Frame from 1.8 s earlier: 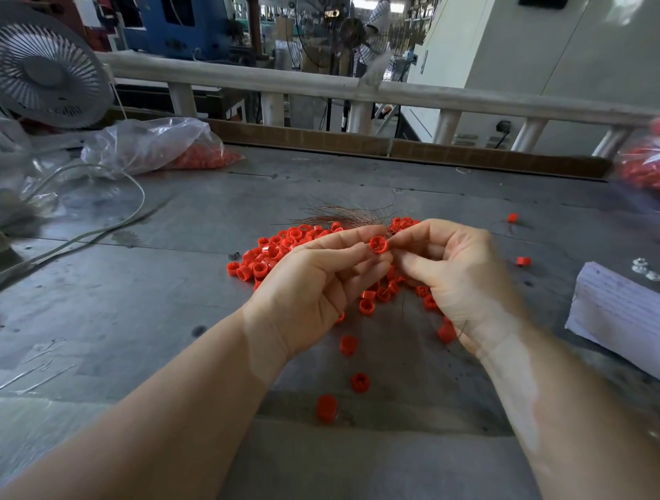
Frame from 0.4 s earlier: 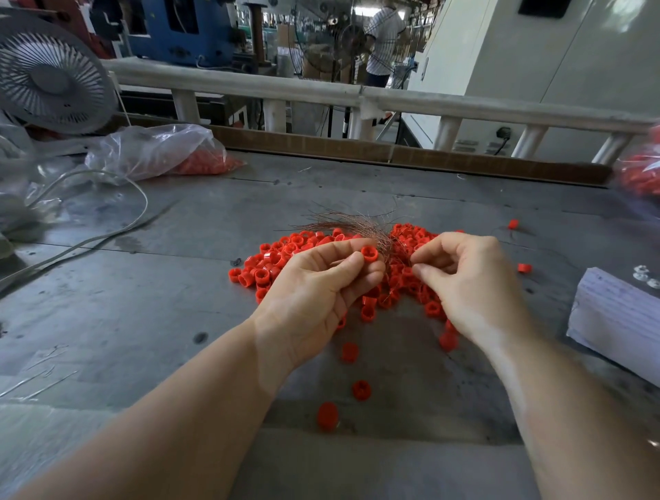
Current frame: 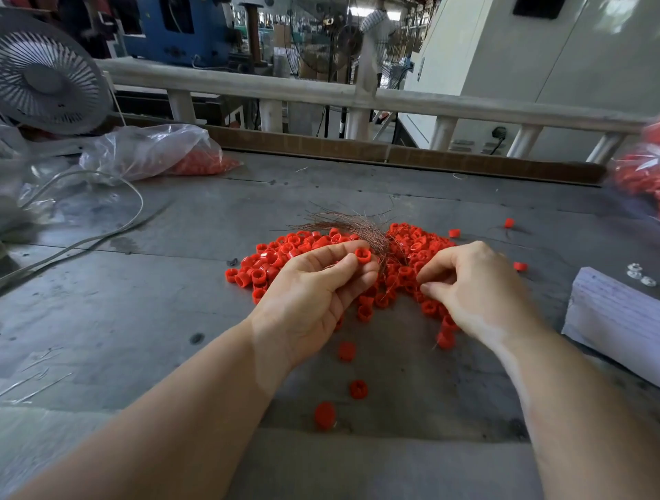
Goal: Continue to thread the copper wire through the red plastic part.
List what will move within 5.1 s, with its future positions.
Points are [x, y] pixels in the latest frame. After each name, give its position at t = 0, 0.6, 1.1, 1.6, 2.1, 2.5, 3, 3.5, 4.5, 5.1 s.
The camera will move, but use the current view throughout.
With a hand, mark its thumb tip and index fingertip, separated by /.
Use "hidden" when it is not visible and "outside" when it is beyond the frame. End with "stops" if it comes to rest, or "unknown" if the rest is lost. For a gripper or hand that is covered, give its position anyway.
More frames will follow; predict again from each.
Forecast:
red plastic cap: [363, 255] [369, 253] [375, 249] stops
thin copper wire strand: hidden hidden hidden hidden hidden [397, 316] [397, 318] [394, 320] [388, 325] [388, 326]
left hand: [356, 257]/[372, 246] [363, 254]/[377, 241] [369, 252]/[382, 239] [370, 254]/[385, 239] [371, 260]/[387, 239] stops
right hand: [413, 283]/[412, 283] [403, 288]/[416, 289] [410, 250]/[405, 238] [408, 251]/[395, 239] [408, 252]/[395, 239] [406, 252]/[394, 241] [405, 251]/[395, 240] [403, 251]/[395, 243] [407, 244]/[393, 235] [418, 229]/[407, 227]

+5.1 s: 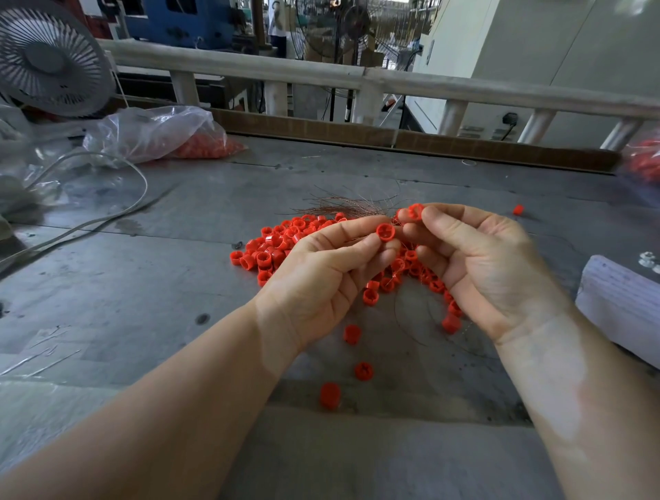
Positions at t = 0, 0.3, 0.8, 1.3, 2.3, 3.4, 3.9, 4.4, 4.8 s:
small red plastic insert: [416, 211] [412, 214] [412, 212] [414, 209] [390, 222] [390, 222] [388, 224] [386, 225] hidden
left hand: [379, 244]/[396, 224] [378, 243]/[395, 224] [380, 242]/[396, 222] [376, 238]/[392, 220] [376, 234]/[386, 217] [378, 233]/[388, 217] [374, 230]/[385, 216] [377, 233]/[389, 217] [377, 235]/[388, 220]
right hand: [428, 211]/[416, 209] [426, 212]/[414, 210] [425, 218]/[413, 213] [411, 209]/[415, 214] [392, 224]/[390, 221] [398, 222]/[397, 225] [393, 223]/[392, 226] [393, 225]/[392, 229] [395, 228]/[393, 232]

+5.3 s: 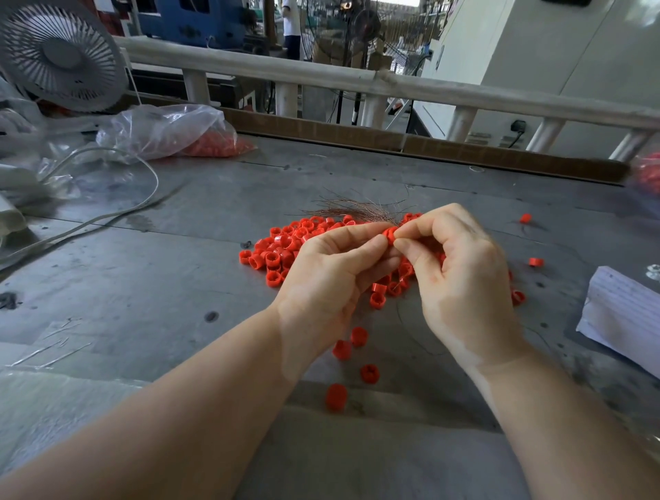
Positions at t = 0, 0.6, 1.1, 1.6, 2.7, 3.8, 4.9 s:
small red plastic insert: hidden hidden hidden hidden hidden [405, 227] [421, 222]
thin copper wire strand: [397, 314] [393, 316] [386, 316] [383, 318] [400, 315] [387, 313] [387, 311]
right hand: [401, 234]/[400, 238] [404, 231]/[403, 234] [405, 229]/[404, 231] [405, 231]/[403, 236] [401, 235]/[397, 240] [411, 230]/[402, 227] [424, 222]/[424, 222]

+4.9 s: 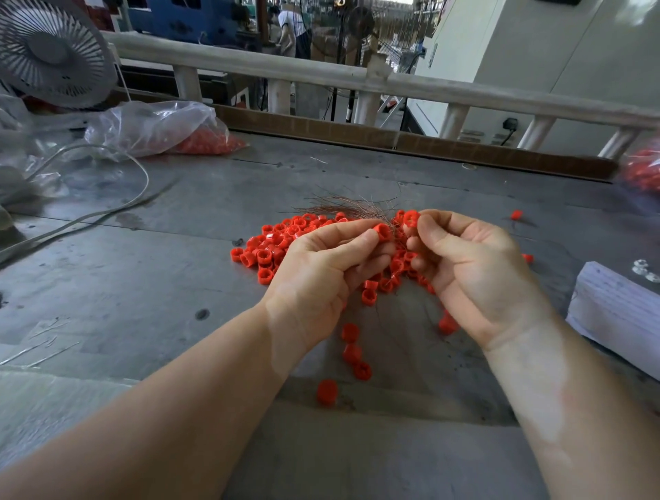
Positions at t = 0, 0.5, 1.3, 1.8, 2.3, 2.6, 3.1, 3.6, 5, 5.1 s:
small red plastic insert: [411, 219] [410, 219] [409, 220] [409, 220] [413, 217] [410, 217] [388, 225] hidden hidden hidden
left hand: [378, 236]/[386, 225] [381, 237]/[390, 226] [388, 237]/[409, 223] [387, 235]/[405, 224] [387, 234]/[405, 223] [385, 235]/[403, 224] [379, 233]/[392, 220] [380, 236]/[390, 221] [374, 248]/[391, 230] [368, 257]/[391, 229]
right hand: [414, 219]/[414, 219] [420, 223]/[407, 218] [411, 226]/[393, 222] [410, 227]/[396, 222] [415, 226]/[401, 219] [416, 225]/[399, 216] [394, 224]/[391, 226] [397, 224]/[395, 228] [390, 241]/[391, 237] [389, 241]/[392, 237]

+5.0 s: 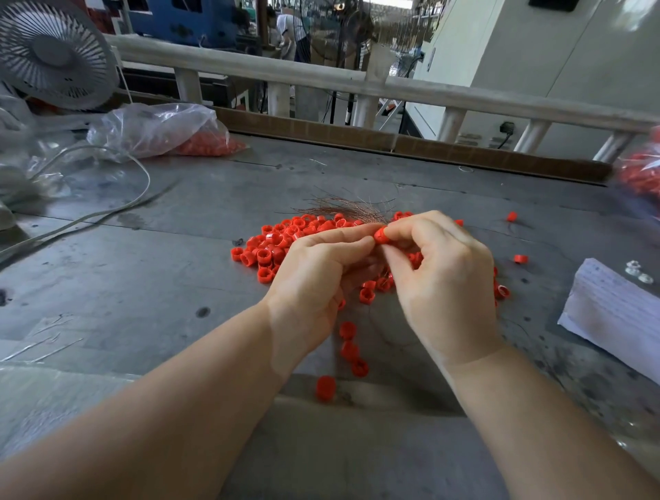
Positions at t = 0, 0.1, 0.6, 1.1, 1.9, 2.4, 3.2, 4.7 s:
red plastic cap: [382, 236] [384, 235] [393, 230] [388, 229] [381, 229] [383, 227] [381, 230] [368, 228]
thin copper wire strand: [369, 314] [369, 314] [368, 312] [367, 312] [366, 311] [366, 312] [366, 310] [378, 260]
left hand: [371, 247]/[388, 230] [366, 256]/[388, 229] [355, 273]/[404, 236] [378, 247]/[400, 231] [380, 238]/[389, 226] [380, 232]/[392, 220] [375, 233]/[391, 221] [366, 228]/[378, 218]
right hand: [387, 241]/[388, 237] [386, 241]/[390, 236] [394, 235]/[399, 232] [392, 232]/[397, 232] [380, 236]/[379, 232] [409, 222]/[403, 215] [417, 216]/[404, 214] [361, 265]/[366, 264]

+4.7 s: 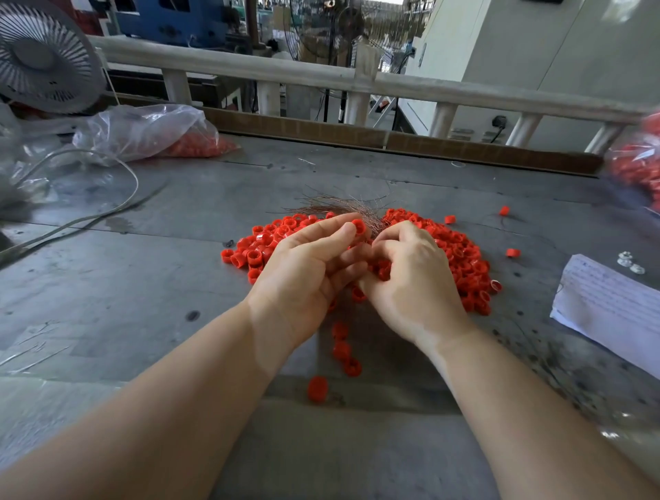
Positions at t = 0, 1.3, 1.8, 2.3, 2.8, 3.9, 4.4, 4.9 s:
thin copper wire strand: [369, 258] [377, 249] [380, 252] [369, 243] [366, 228] [370, 239] stops
left hand: [355, 226]/[367, 216] [376, 244]/[384, 249] [381, 248]/[390, 250] [365, 241]/[373, 250] [338, 225]/[342, 240] [363, 232]/[368, 244] [359, 217]/[373, 242] [363, 234]/[368, 244]
right hand: [353, 264]/[358, 262] [375, 257]/[369, 194] [379, 258]/[368, 205] [375, 240]/[374, 241] [397, 225]/[393, 231] [370, 240]/[369, 241] [376, 233]/[375, 236] [369, 235]/[370, 236]

